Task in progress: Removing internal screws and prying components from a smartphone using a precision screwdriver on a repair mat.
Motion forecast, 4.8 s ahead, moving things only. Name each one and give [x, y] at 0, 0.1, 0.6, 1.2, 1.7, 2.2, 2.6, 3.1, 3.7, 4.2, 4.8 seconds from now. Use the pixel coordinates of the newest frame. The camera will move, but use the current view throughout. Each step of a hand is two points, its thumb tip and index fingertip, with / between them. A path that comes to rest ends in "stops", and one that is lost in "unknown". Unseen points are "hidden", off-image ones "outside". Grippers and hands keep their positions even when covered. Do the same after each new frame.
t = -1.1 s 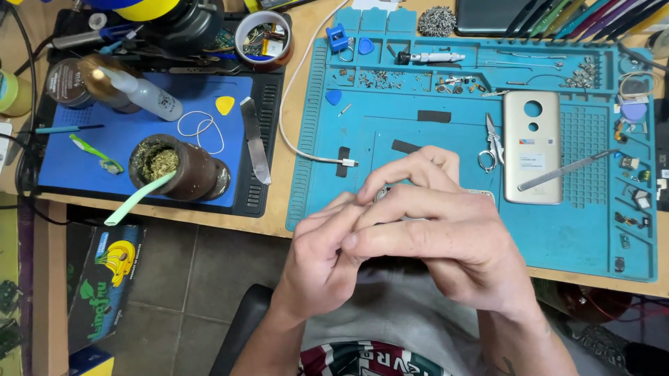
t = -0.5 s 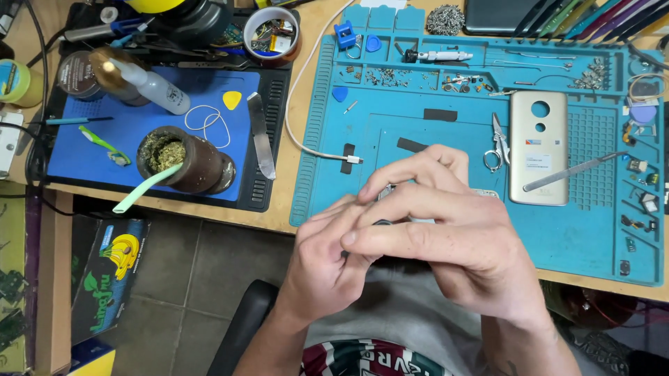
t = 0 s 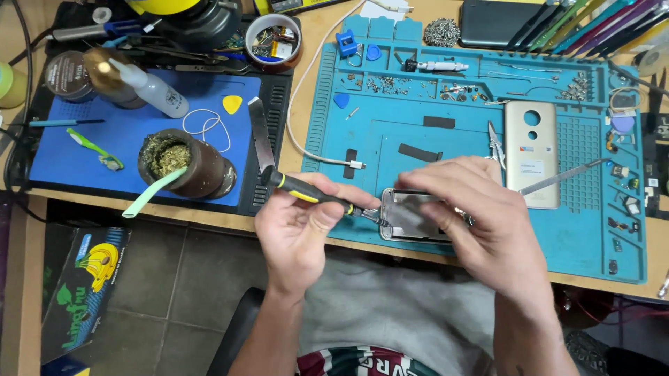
black and yellow precision screwdriver: [319, 196] [318, 198] [300, 192] [291, 192] [291, 190] [290, 192] [310, 201] [310, 205] [312, 200] [317, 200] [294, 196]
opened smartphone with white frame: [436, 216] [436, 215] [428, 214] [418, 214] [421, 214] [427, 217] stops
left hand: [335, 203]/[335, 193] [333, 200]/[331, 194] [306, 188]/[309, 181] [296, 191]/[301, 186] [298, 189]/[302, 184] [296, 193]/[301, 187] [324, 203]/[325, 197] [322, 208]/[321, 202] [322, 202]/[321, 197] [328, 200]/[327, 195] [300, 193]/[299, 186]
right hand: [422, 203]/[404, 182] [402, 222]/[394, 210] [381, 222]/[391, 227] [379, 223]/[382, 227] [384, 237]/[380, 226] [402, 226]/[398, 233] [406, 239]/[412, 246] [398, 235]/[401, 233] [404, 232]/[407, 230] [389, 234]/[391, 229] [384, 217]/[386, 223]

